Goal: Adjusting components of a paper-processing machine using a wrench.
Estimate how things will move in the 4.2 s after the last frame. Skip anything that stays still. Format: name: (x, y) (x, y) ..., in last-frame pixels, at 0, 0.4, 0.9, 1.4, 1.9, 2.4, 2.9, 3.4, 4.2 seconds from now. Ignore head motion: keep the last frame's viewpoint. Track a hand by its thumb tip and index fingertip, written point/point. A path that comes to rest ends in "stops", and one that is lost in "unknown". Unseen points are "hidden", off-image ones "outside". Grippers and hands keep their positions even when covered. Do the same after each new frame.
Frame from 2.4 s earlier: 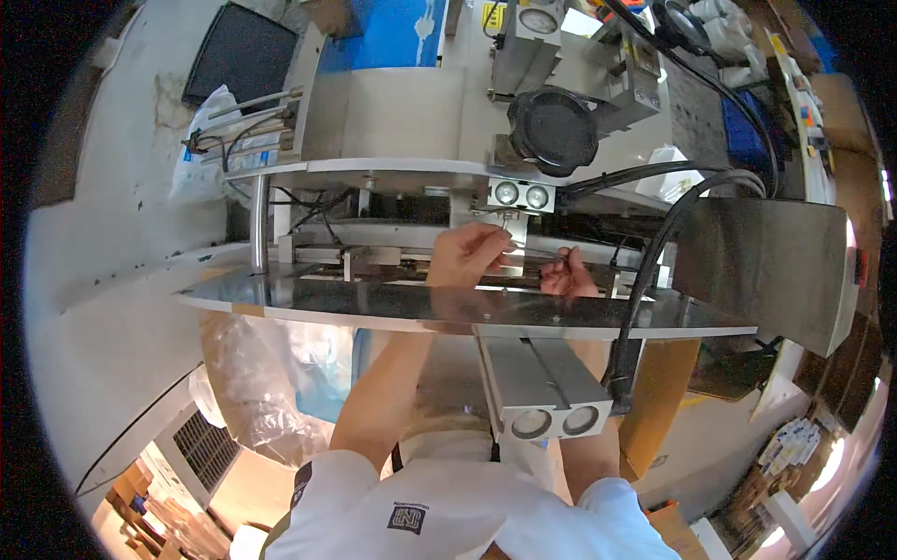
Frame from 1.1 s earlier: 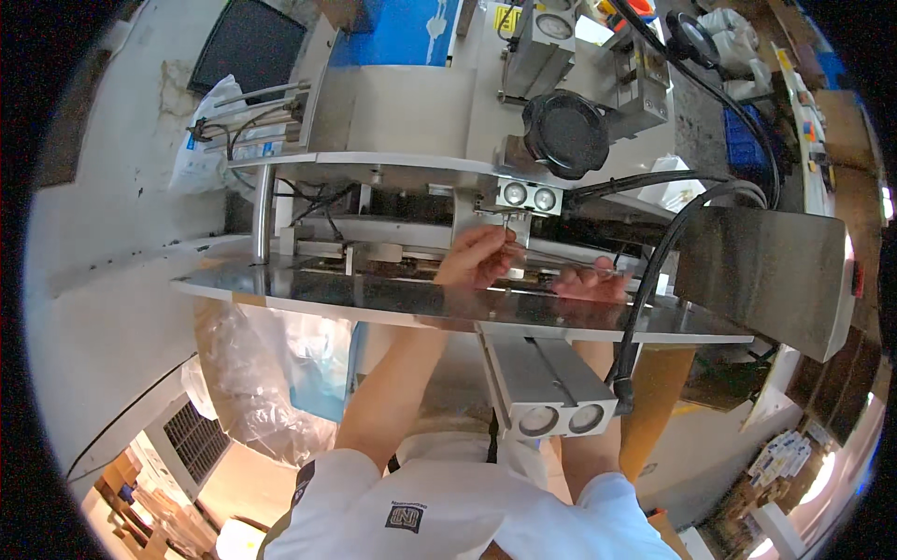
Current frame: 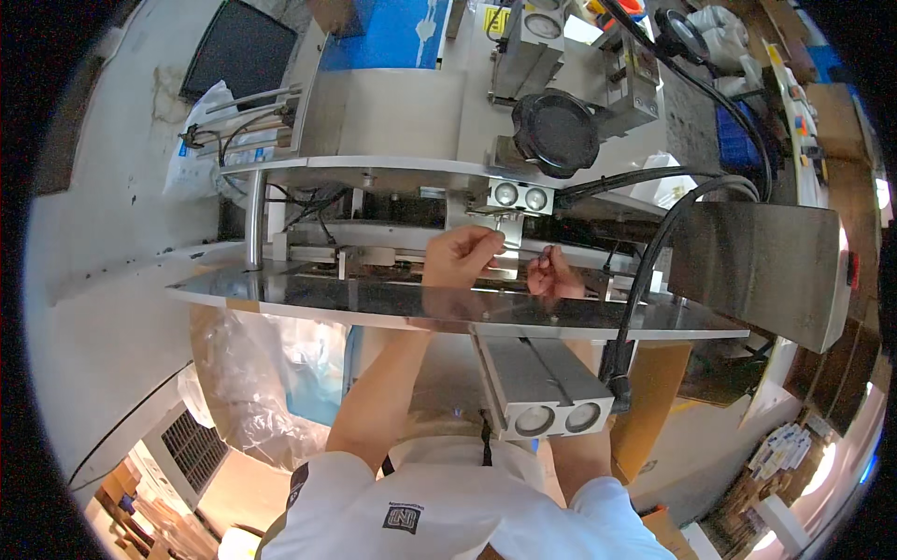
L-shaped hex key: (530, 252) (525, 251) (496, 244) (454, 243) (456, 246) (454, 241) (447, 267) (487, 250) (470, 247)
left hand: (504, 240)/(504, 242) (503, 237)/(502, 241) (492, 238)/(510, 238) (490, 242)/(496, 238) (489, 239)/(504, 230) (474, 227)/(507, 243) (487, 259)/(490, 262) (430, 385)/(434, 371) (459, 261)/(440, 262)
right hand: (566, 246)/(553, 252) (565, 246)/(548, 255) (589, 247)/(511, 246) (576, 251)/(542, 237) (542, 239)/(524, 232) (541, 246)/(528, 242) (521, 257)/(508, 250) (537, 232)/(529, 234) (503, 240)/(488, 245)

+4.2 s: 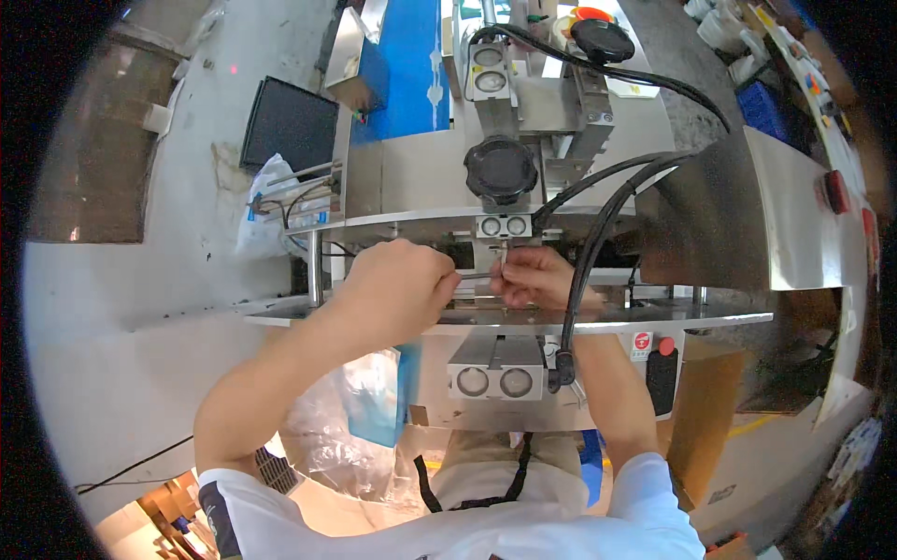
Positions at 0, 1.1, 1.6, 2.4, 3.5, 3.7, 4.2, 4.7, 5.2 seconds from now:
L-shaped hex key: (474, 276) (516, 271) (509, 273) (499, 277) (502, 267) (506, 271) (536, 274) (539, 277) (571, 332)
left hand: (454, 284)/(445, 288) (487, 289)/(474, 292) (534, 295)/(514, 297) (440, 271)/(446, 276) (518, 291)/(524, 290) (521, 291)/(529, 287) (512, 287)/(518, 264) (504, 279)/(515, 260) (502, 274)/(510, 257)
right hand: (507, 268)/(498, 274) (506, 266)/(498, 273) (503, 271)/(493, 274) (500, 267)/(490, 270) (538, 273)/(520, 267) (532, 281)/(517, 275) (571, 270)/(572, 270) (570, 277)/(565, 278) (565, 338)/(563, 339)

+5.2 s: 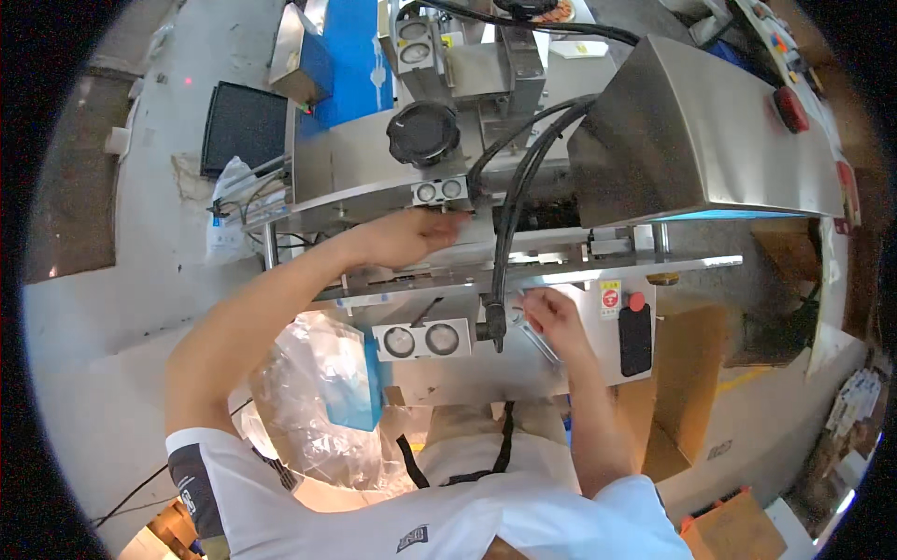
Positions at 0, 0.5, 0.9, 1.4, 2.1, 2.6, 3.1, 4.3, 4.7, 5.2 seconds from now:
L-shaped hex key: (537, 297) (564, 326) stops
silver open-end wrench: (538, 342) (538, 342) (544, 350) (541, 352) (593, 314) (580, 331) (351, 299) (379, 236) (375, 232) (373, 229)
left hand: (458, 242)/(467, 225) (461, 246)/(470, 221) (463, 247)/(473, 224) (467, 246)/(478, 223) (471, 248)/(485, 221) (465, 245)/(476, 223) (472, 251)/(485, 231) (485, 245)/(487, 229) stops
right hand: (536, 304)/(534, 305) (579, 341)/(587, 331) (549, 360)/(558, 348) (550, 368)/(557, 360) (638, 349)/(634, 339) (576, 361)/(567, 348) (589, 307)/(562, 263) (516, 212)/(501, 190) (524, 211)/(508, 193) (511, 212)/(504, 194)

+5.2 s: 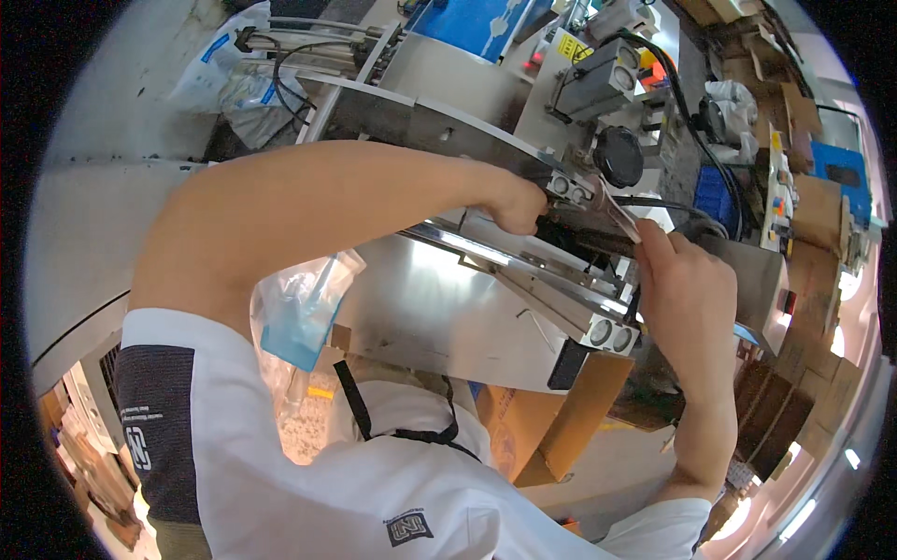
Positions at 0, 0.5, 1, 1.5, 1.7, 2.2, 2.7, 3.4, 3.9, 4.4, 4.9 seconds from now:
right hand: (650, 254)/(652, 239) (653, 251)/(669, 257) (643, 253)/(662, 262) stops

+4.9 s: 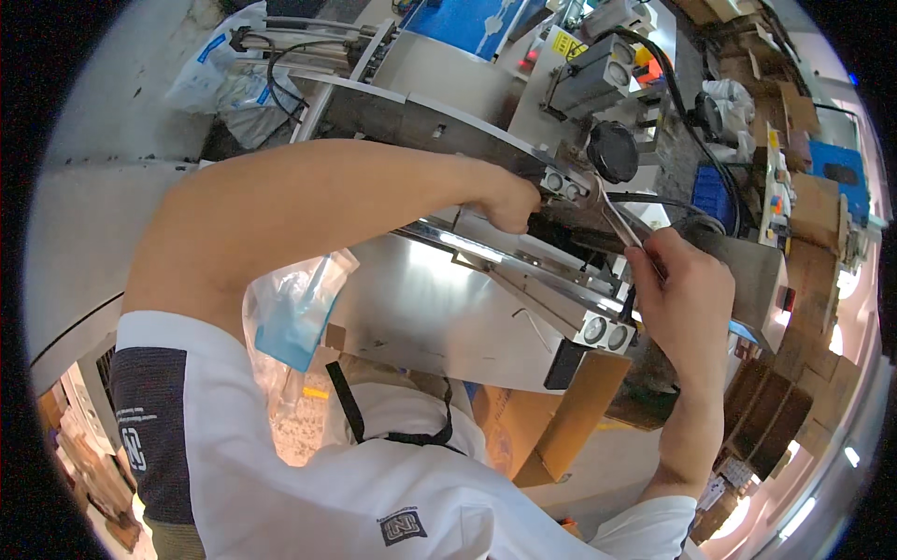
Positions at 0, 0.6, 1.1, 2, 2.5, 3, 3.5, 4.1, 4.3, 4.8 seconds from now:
silver open-end wrench: (622, 228) (656, 390) (482, 342) (482, 329) (483, 326) (482, 326) (476, 328) (477, 330) (484, 331) (483, 336)
left hand: (525, 237)/(525, 216) (515, 235)/(515, 215) (478, 378)/(476, 362) (443, 332)/(447, 304) (447, 342)/(447, 312) (446, 350)/(446, 317) (446, 331)/(442, 312) (444, 330)/(441, 310) (453, 337)/(448, 308) (451, 356)/(445, 327)
right hand: (642, 252)/(659, 264) (652, 408)/(664, 404) (490, 363)/(496, 362) (489, 341)/(499, 337) (497, 343)/(503, 337) (498, 348)/(503, 342) (491, 338)/(499, 335) (487, 337)/(498, 333) (497, 343)/(505, 338) (543, 328)/(553, 312)

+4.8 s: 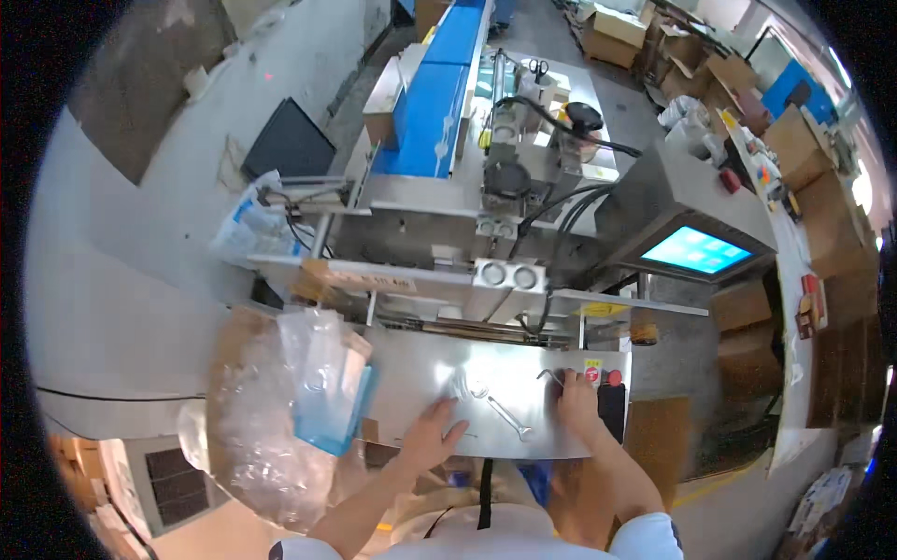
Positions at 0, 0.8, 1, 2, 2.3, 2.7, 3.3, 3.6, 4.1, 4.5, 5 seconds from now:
L-shaped hex key: (558, 381) (416, 307) (404, 248) (464, 269) (465, 273) (456, 278) (456, 276) (450, 275) (461, 267) hidden hidden
left hand: (468, 427)/(458, 403) (410, 330)/(421, 317) (391, 256)/(401, 253) (465, 268)/(459, 276) (467, 271)/(462, 273) (464, 270)/(457, 275) (457, 268)/(452, 274) (454, 266)/(442, 272) (479, 230)/(479, 245) (540, 250)/(536, 257) (531, 247)/(534, 242)
right hand: (569, 393)/(573, 375) (401, 366)/(403, 344) (412, 383)/(411, 357) (533, 323)/(528, 324) (522, 307)/(517, 304) (490, 283)/(481, 284) (481, 276)/(475, 282) (480, 276)/(474, 281) (482, 274)/(477, 280) (493, 274)/(483, 271) (492, 274)/(483, 270)

